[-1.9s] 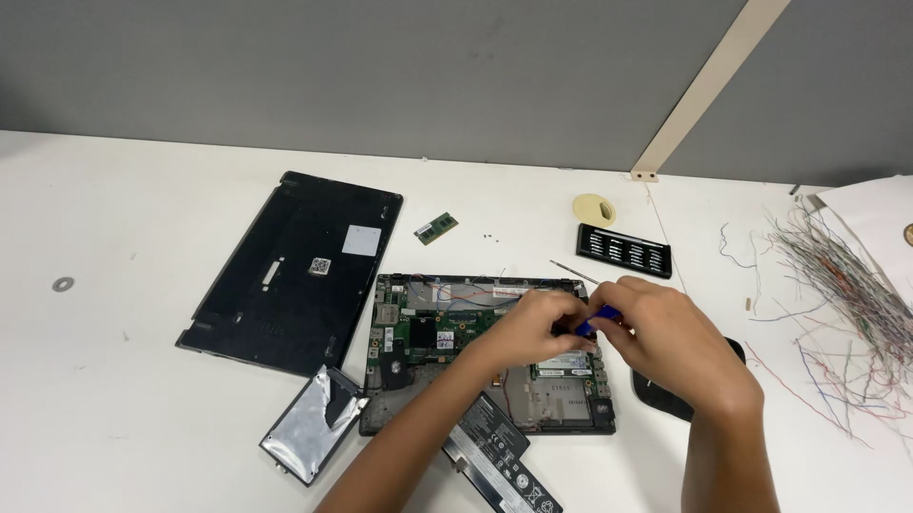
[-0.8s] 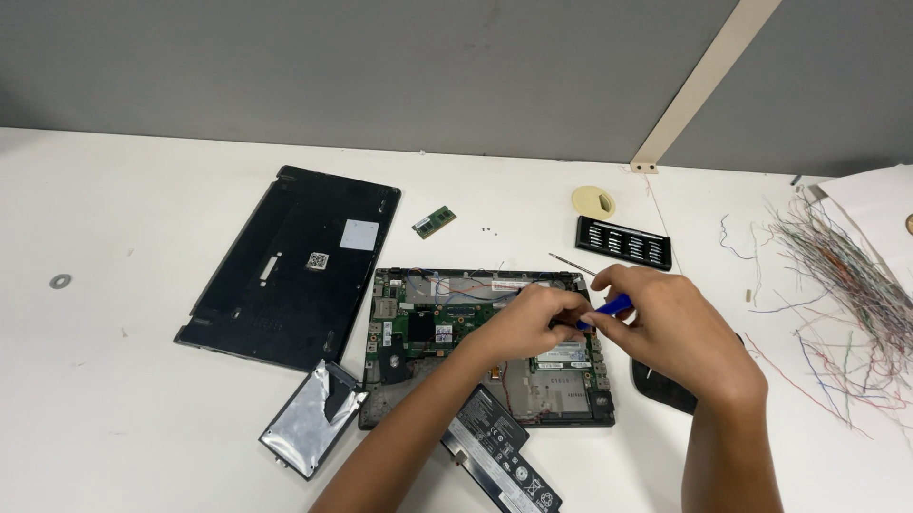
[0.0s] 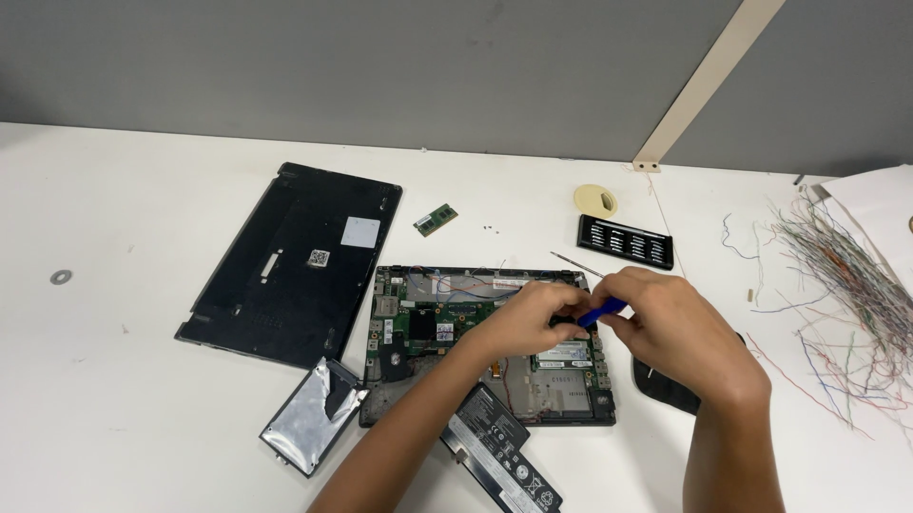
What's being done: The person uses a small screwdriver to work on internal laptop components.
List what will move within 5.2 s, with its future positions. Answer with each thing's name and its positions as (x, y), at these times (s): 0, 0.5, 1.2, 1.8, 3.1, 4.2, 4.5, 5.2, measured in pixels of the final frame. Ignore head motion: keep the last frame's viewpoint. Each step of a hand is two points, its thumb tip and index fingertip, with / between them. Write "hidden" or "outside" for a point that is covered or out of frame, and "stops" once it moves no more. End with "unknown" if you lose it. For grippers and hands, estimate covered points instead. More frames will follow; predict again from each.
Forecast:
blue plastic screwdriver-like pry tool: (601, 311) (609, 315) (613, 316) (603, 286) (606, 305) stops
left hand: (584, 338)/(595, 311) (581, 336)/(589, 328) (570, 336)/(579, 325) (573, 339)/(583, 320) (572, 334)/(581, 325) (581, 333)/(580, 315) (582, 330)/(588, 312) (585, 331)/(587, 310)
right hand: (605, 320)/(598, 303) (585, 314)/(606, 298) (598, 310)/(619, 305) (569, 298)/(590, 254) (584, 325)/(579, 309) (579, 318)/(598, 296) (594, 316)/(597, 293) (584, 319)/(599, 295)

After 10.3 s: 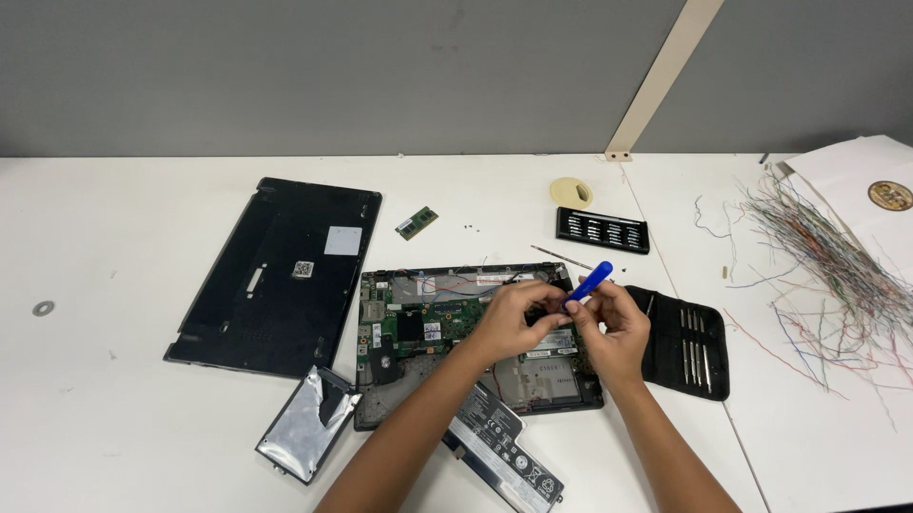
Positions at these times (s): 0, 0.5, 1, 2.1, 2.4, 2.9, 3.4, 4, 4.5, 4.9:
blue plastic screwdriver-like pry tool: (589, 284) (594, 285) (594, 284) (589, 282) (587, 288) (599, 287) (608, 294) (596, 288) (583, 293) (589, 291)

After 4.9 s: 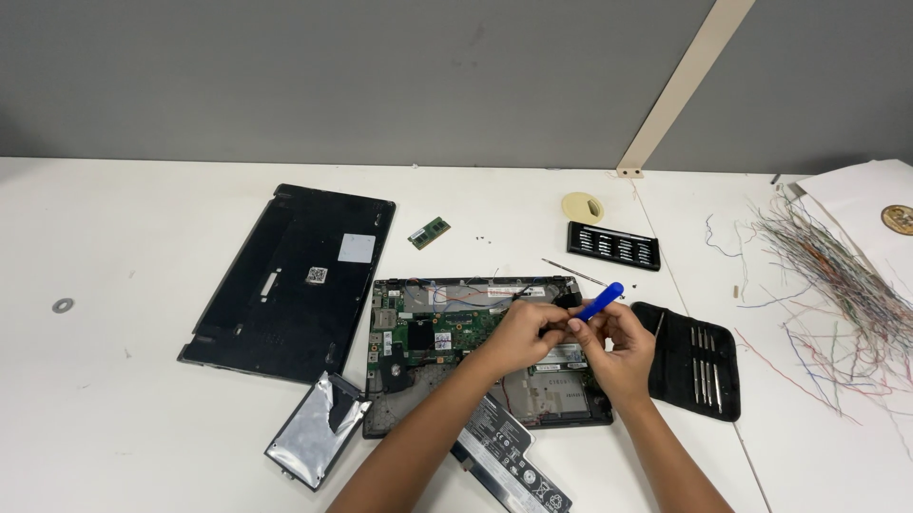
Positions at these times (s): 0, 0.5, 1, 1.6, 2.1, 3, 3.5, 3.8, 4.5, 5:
left hand: (565, 335)/(571, 325) (575, 341)/(581, 312) (577, 339)/(580, 312) (570, 333)/(578, 315) (572, 335)/(572, 318) (566, 330)/(570, 319) (567, 328)/(567, 317) (566, 328)/(572, 310) stops

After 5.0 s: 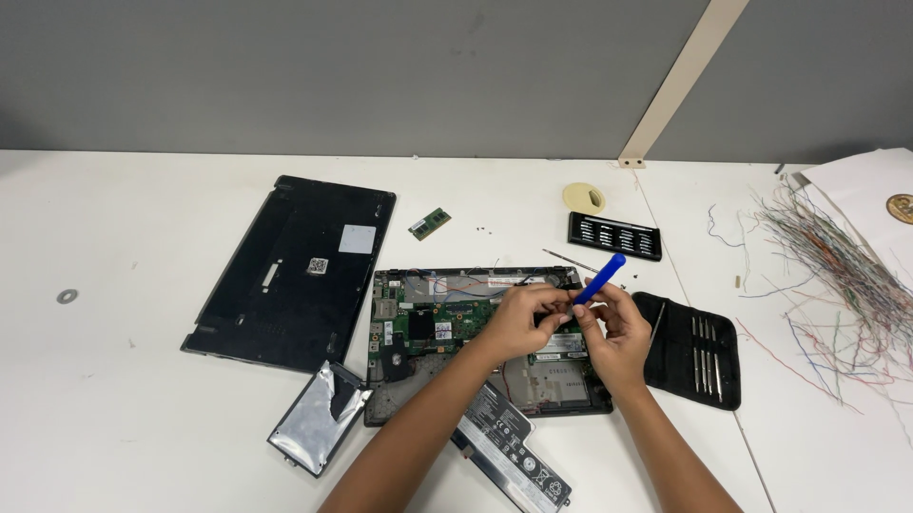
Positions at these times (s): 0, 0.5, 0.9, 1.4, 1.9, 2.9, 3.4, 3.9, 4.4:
blue plastic screwdriver-like pry tool: (598, 282) (597, 283) (597, 293) (603, 302) (602, 293) (603, 286) (602, 286) (607, 292) (603, 294)

